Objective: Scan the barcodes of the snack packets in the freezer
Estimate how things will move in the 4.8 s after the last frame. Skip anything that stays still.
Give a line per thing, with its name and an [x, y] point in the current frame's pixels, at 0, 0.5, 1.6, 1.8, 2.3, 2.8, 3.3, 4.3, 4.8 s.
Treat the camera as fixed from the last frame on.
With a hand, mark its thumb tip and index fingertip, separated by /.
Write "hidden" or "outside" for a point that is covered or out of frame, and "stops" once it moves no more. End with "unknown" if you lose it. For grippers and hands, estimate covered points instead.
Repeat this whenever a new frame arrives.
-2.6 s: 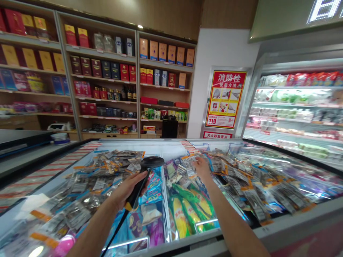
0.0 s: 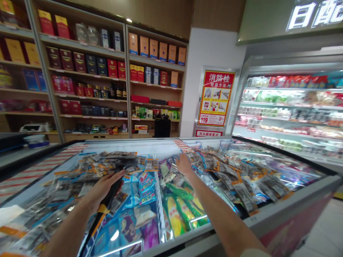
black and yellow barcode scanner: [117, 180] [125, 180] [135, 183] [136, 183] [135, 184] [134, 183] [134, 184] [117, 179] [115, 183]
clear snack packet with blue edge: hidden [177, 166] [176, 162] [177, 161] [176, 160] [174, 162] [173, 167] [166, 170] hidden
left hand: [126, 170]/[124, 179] [133, 173]/[132, 182] [140, 179]/[139, 188] [140, 182]/[140, 189] [139, 178]/[142, 186] [139, 179]/[138, 188] [140, 183]/[136, 193] [127, 173]/[125, 183] [124, 174]/[122, 184]
right hand: [176, 159]/[178, 155] [179, 169]/[179, 169] [180, 167]/[181, 160] [181, 166]/[181, 160] [179, 166]/[181, 159] [180, 165]/[180, 159] [181, 166]/[178, 160] [170, 166]/[169, 163] [159, 164]/[162, 160]

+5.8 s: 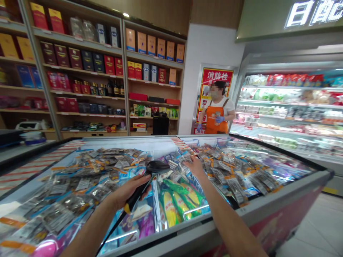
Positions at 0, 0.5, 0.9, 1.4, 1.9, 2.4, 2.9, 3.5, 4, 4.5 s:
black and yellow barcode scanner: [146, 180] [147, 179] [147, 179] [146, 179] [159, 173] [197, 169] [190, 193] [183, 195] [184, 194] [182, 199]
clear snack packet with blue edge: [184, 160] [184, 160] [183, 160] [181, 158] [172, 173] hidden hidden hidden hidden hidden
left hand: [151, 176]/[151, 182] [151, 176]/[152, 181] [151, 175]/[152, 182] [150, 174]/[152, 181] [168, 175]/[165, 175] [153, 183]/[152, 173] [141, 172]/[138, 177] [134, 170]/[130, 176] [136, 172]/[131, 175] [137, 173]/[132, 175]
right hand: [184, 162]/[185, 159] [184, 163]/[184, 159] [184, 163]/[183, 159] [181, 166]/[179, 161] [177, 168]/[175, 172] [196, 161]/[194, 164] [183, 182]/[184, 190] [179, 182]/[176, 186] [183, 179]/[179, 184] unknown

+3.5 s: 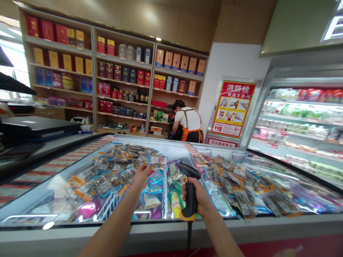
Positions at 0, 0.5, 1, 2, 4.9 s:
black and yellow barcode scanner: [190, 189] [191, 187] [189, 190] [184, 196] [202, 181]
left hand: [153, 164]/[150, 167] [154, 165]/[151, 167] [155, 166]/[151, 167] [156, 165]/[158, 166] [174, 169]/[173, 165]

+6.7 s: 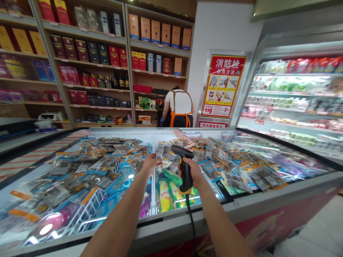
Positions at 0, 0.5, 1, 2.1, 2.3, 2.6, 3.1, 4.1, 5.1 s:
black and yellow barcode scanner: [185, 170] [186, 171] [194, 169] [199, 170] [195, 174] [195, 175] [193, 172] [188, 170] [189, 166]
clear snack packet with barcode label: [163, 151] [163, 151] [146, 150] [140, 161] [140, 161] hidden hidden hidden hidden
clear snack packet with blue edge: hidden hidden hidden [178, 151] [169, 154] [165, 156] [164, 155] [158, 154] [158, 155]
left hand: [162, 160]/[161, 155] [161, 159]/[160, 155] [149, 159]/[148, 155] [177, 154]/[174, 153] [165, 156]/[164, 156] [162, 157]/[161, 156] [160, 157]/[160, 157] [158, 156]/[157, 155] [156, 157]/[156, 152]
right hand: [184, 158]/[180, 161] [185, 160]/[182, 164] [193, 157]/[190, 162] [197, 159]/[194, 164] [192, 162]/[188, 166] [191, 163]/[187, 167] [190, 161]/[186, 164] [183, 160]/[178, 163] [185, 156]/[182, 161]

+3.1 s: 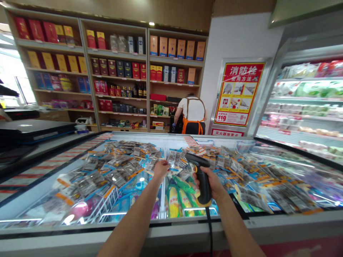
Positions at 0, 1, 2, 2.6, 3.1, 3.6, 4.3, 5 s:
black and yellow barcode scanner: [203, 180] [198, 177] [199, 173] [198, 172] [204, 180] [239, 198] [323, 235] [252, 238]
clear snack packet with blue edge: [175, 160] [169, 159] [169, 160] [167, 160] [168, 153] [168, 147] [165, 156] [161, 165]
clear snack packet with orange edge: hidden hidden hidden hidden hidden hidden [252, 184] [222, 167]
right hand: [200, 168]/[196, 171] [193, 166]/[188, 169] [196, 163]/[192, 167] [193, 159]/[189, 165] [202, 167]/[197, 173] [236, 180]/[229, 182] [317, 212]/[302, 212] [253, 211]/[244, 213]

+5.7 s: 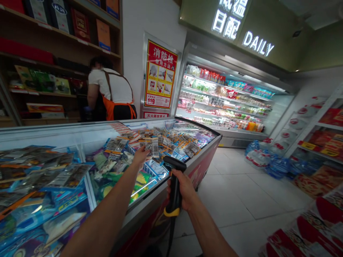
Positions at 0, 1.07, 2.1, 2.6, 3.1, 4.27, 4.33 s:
black and yellow barcode scanner: [175, 186] [157, 167] [167, 185] [173, 177] [179, 176] [167, 177] [167, 178]
clear snack packet with orange edge: [152, 148] [118, 146] hidden hidden hidden hidden hidden
left hand: [151, 150]/[151, 146] [115, 147]/[110, 144] [141, 153]/[141, 153] unknown
right hand: [173, 169]/[170, 175] [155, 155]/[155, 160] [165, 168]/[162, 174] [172, 163]/[169, 169] [179, 163]/[177, 168] [165, 162]/[163, 168] [165, 162]/[162, 168]

